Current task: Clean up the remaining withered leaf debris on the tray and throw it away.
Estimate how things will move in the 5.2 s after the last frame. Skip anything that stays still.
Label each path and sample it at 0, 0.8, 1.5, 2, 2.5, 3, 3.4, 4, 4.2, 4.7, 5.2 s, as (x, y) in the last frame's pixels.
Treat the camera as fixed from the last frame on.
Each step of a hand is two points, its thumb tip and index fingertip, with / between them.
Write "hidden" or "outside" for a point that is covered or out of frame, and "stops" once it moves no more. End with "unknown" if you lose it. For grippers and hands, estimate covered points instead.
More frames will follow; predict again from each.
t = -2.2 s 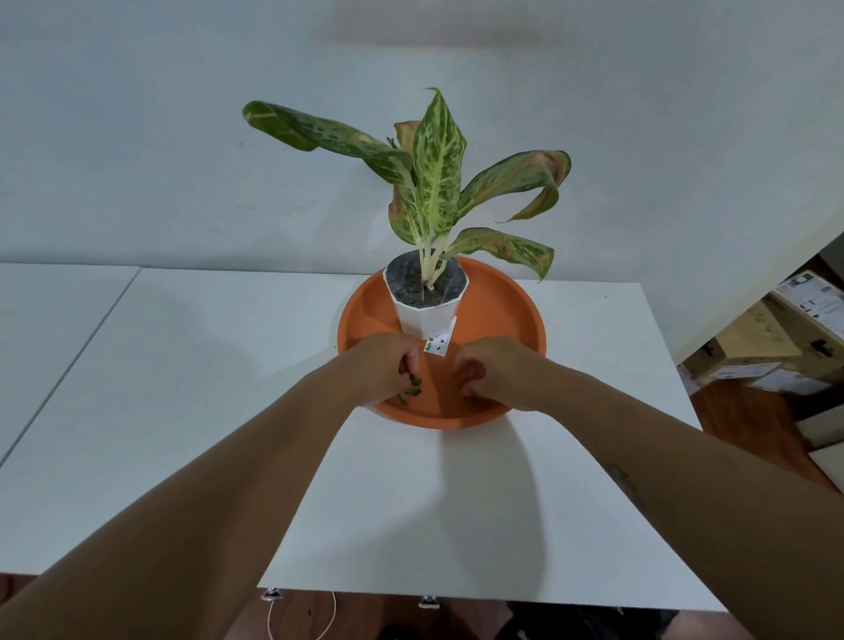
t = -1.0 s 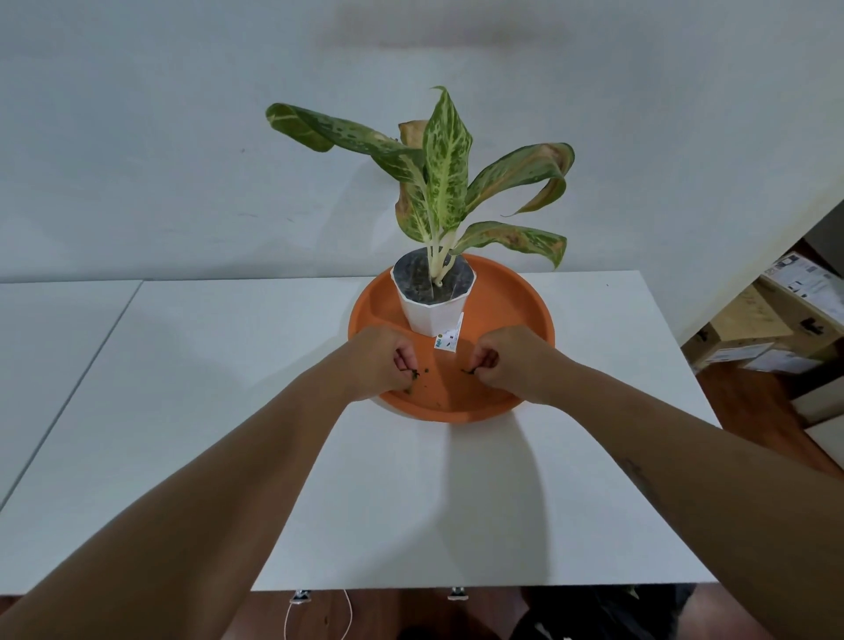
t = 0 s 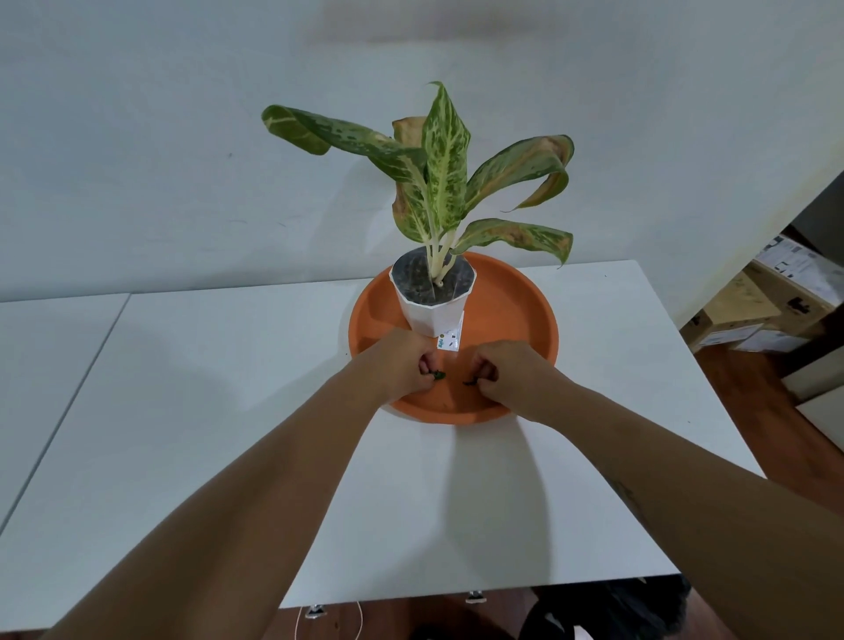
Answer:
green withered leaf scraps: (437, 375) (406, 348) (414, 362) (415, 368) (421, 357) (416, 372) (412, 367) (419, 358) (409, 358) (432, 345) (586, 369)
dark withered leaf scraps: (471, 383) (443, 362) (470, 379) (460, 380) (460, 377) (463, 368) (456, 369) (452, 377) (448, 374) (482, 361) (656, 367)
left hand: (424, 377)/(433, 375) (399, 355)/(405, 347) (410, 362)/(413, 367) (405, 366)/(411, 367) (398, 350)/(409, 362) (406, 368)/(411, 372) (401, 370)/(407, 369) (406, 364)/(415, 360) (397, 364)/(407, 359) (425, 356)/(428, 345) (579, 382)/(581, 373)
right hand: (486, 380)/(473, 374) (447, 364)/(439, 360) (473, 363)/(470, 369) (470, 376)/(467, 371) (470, 370)/(466, 374) (461, 367)/(461, 372) (456, 366)/(456, 370) (457, 367)/(456, 369) (447, 376)/(442, 375) (483, 355)/(480, 364) (656, 363)/(653, 367)

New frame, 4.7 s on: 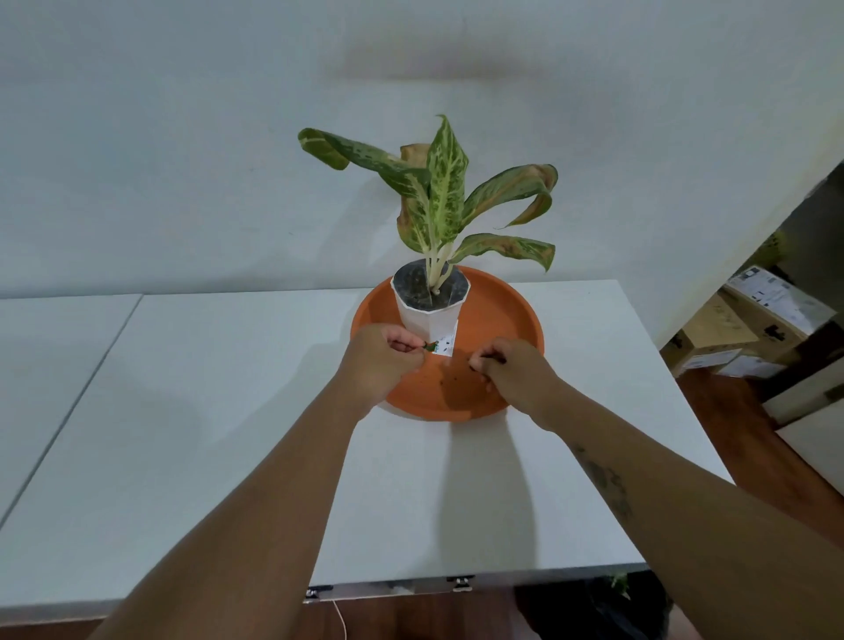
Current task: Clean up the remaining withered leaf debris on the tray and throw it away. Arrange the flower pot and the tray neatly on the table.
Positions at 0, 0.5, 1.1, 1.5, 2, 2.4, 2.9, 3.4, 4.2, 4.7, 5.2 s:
green withered leaf scraps: (430, 347) (569, 372) (826, 464) (796, 520) hidden hidden hidden hidden hidden hidden hidden
dark withered leaf scraps: (475, 364) (631, 371) outside outside hidden hidden hidden hidden hidden hidden hidden
left hand: (423, 356)/(426, 346) (563, 383)/(565, 375) (834, 474)/(820, 465) (799, 527)/(791, 520) (648, 575)/(625, 561) (629, 566)/(644, 576) (798, 554)/(829, 567) (774, 491)/(777, 496) (425, 424)/(386, 362) (431, 413)/(379, 356) (432, 415)/(378, 356)
right hand: (476, 358)/(473, 367) (631, 368)/(628, 371) outside (832, 507)/(832, 506) (664, 587)/(659, 572) (669, 582)/(659, 577) (839, 547)/(838, 552) (822, 447)/(807, 452) (480, 419)/(513, 362) (485, 372)/(524, 329) (435, 316)/(462, 278)

